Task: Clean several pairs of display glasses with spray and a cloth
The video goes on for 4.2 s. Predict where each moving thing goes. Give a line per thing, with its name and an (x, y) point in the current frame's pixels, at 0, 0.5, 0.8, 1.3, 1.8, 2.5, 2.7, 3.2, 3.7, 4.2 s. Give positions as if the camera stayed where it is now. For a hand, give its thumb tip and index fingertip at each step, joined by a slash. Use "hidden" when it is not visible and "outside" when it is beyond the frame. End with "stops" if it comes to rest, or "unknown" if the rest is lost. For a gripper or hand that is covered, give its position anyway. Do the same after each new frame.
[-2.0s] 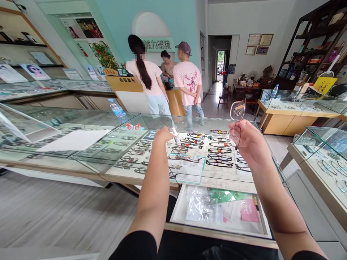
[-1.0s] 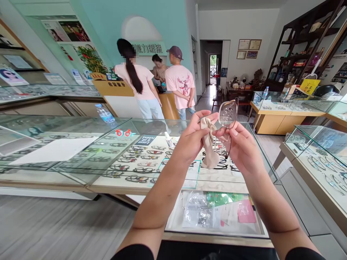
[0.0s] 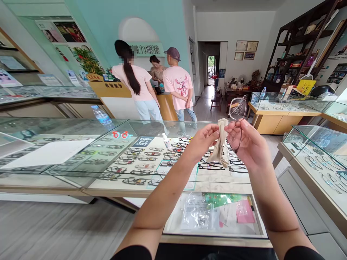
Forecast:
thin-framed eyeglasses: (236, 122) (242, 120) (252, 117) (249, 118) (242, 121) (213, 124) (208, 126) (210, 129) (215, 126) (216, 125)
beige cleaning cloth: (220, 144) (220, 142) (220, 135) (220, 140) (216, 136) (197, 137) (197, 138) (199, 139) (226, 160) (208, 155)
left hand: (227, 130)/(221, 132) (223, 125)/(221, 133) (213, 118)/(209, 129) (217, 124)/(215, 126) (214, 120)/(207, 125) (196, 117)/(191, 114) (200, 119)/(195, 116) (203, 121)/(196, 118) (218, 138)/(210, 135) (217, 140)/(214, 137)
right hand: (240, 118)/(238, 127) (246, 116)/(244, 124) (255, 113)/(252, 120) (252, 113)/(250, 122) (245, 119)/(246, 127) (223, 127)/(229, 129) (219, 130)/(226, 131) (212, 141)/(210, 142) (216, 135)/(217, 139) (216, 133)/(216, 139)

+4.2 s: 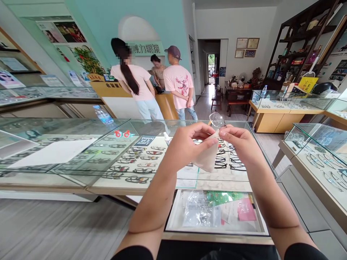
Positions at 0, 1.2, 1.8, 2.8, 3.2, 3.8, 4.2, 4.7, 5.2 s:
beige cleaning cloth: (209, 153) (211, 151) (211, 152) (214, 154) (213, 159) (212, 156) (212, 154) (209, 155) (208, 153)
left hand: (218, 138)/(215, 135) (215, 135)/(217, 137) (215, 136)/(214, 137) (212, 134)/(214, 139) (213, 135)/(215, 140) (214, 136)/(217, 139) (214, 135)/(216, 139) (213, 134)/(215, 138) (212, 133)/(215, 136)

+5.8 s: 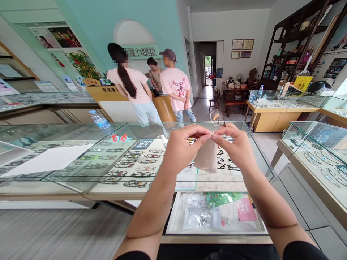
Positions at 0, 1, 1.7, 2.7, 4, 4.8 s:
thin-framed eyeglasses: (217, 123) (223, 117) (222, 120) (218, 120) (219, 119) (223, 119)
beige cleaning cloth: (207, 155) (201, 140) (214, 144) (211, 143) (203, 140) (210, 139)
left hand: (210, 134)/(212, 136) (198, 122)/(191, 119) (199, 122)/(189, 125) (211, 126)/(210, 130) (203, 122)/(195, 127) (217, 131)/(208, 126)
right hand: (209, 134)/(211, 138) (216, 130)/(219, 134) (217, 130)/(221, 137) (215, 127)/(207, 131) (220, 130)/(208, 126) (219, 130)/(208, 122)

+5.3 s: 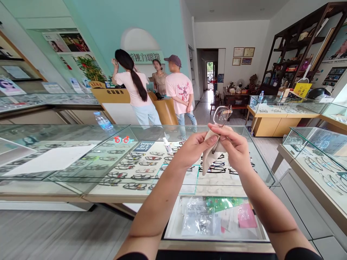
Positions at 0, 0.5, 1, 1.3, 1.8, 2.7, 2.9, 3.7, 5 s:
thin-framed eyeglasses: (221, 123) (221, 125) (225, 125) (224, 126) (224, 128) (223, 127) (223, 127) (224, 127) (211, 134)
beige cleaning cloth: (210, 148) (214, 147) (217, 146) (217, 146) (217, 148) (221, 144) (219, 146) (219, 149) (207, 141)
left hand: (221, 136)/(218, 144) (228, 144)/(222, 141) (229, 148)/(223, 145) (232, 149)/(221, 145) (227, 137)/(217, 147) (234, 148)/(224, 143) (227, 140)/(223, 139) (232, 144)/(223, 145) (210, 130)/(209, 138)
right hand: (219, 135)/(210, 130) (220, 129)/(218, 132) (224, 128)/(221, 132) (223, 129)/(220, 134) (222, 131)/(218, 139) (226, 127)/(221, 132) (224, 128)/(218, 133) (227, 128)/(220, 133) (215, 138)/(216, 149)

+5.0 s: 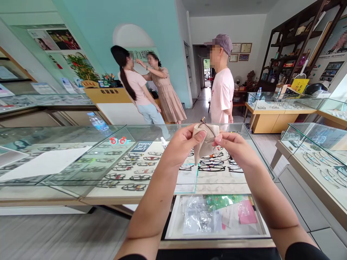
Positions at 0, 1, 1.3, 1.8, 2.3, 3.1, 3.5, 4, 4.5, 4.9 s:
thin-framed eyeglasses: (209, 132) (216, 134) (214, 133) (214, 132) (210, 136) (210, 136) (211, 134) (211, 135) (215, 138) (215, 129)
beige cleaning cloth: (205, 139) (213, 139) (210, 142) (211, 144) (205, 148) (205, 145) (198, 138) (194, 137) (195, 137) (180, 132)
left hand: (208, 128)/(207, 136) (221, 142)/(216, 135) (227, 144)/(215, 137) (220, 134)/(216, 134) (210, 126)/(208, 140) (214, 130)/(208, 129) (190, 116)/(197, 122) (221, 151)/(208, 118) (221, 152)/(207, 128) (211, 138)/(189, 121)
right hand: (213, 137)/(214, 148) (221, 139)/(221, 145) (218, 144)/(216, 146) (219, 143)/(218, 145) (211, 149)/(209, 151) (211, 145)/(209, 149) (217, 137)/(219, 144) (224, 138)/(227, 146) (227, 137)/(226, 148) (230, 135)/(232, 122)

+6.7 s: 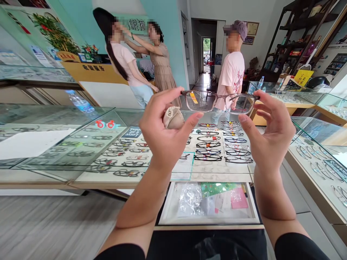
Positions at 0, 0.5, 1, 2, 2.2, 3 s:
right hand: (241, 117)/(254, 91) (241, 118)/(251, 92) (240, 118)/(247, 93) (241, 118)/(258, 90) (240, 119)/(262, 90) (240, 120)/(257, 99)

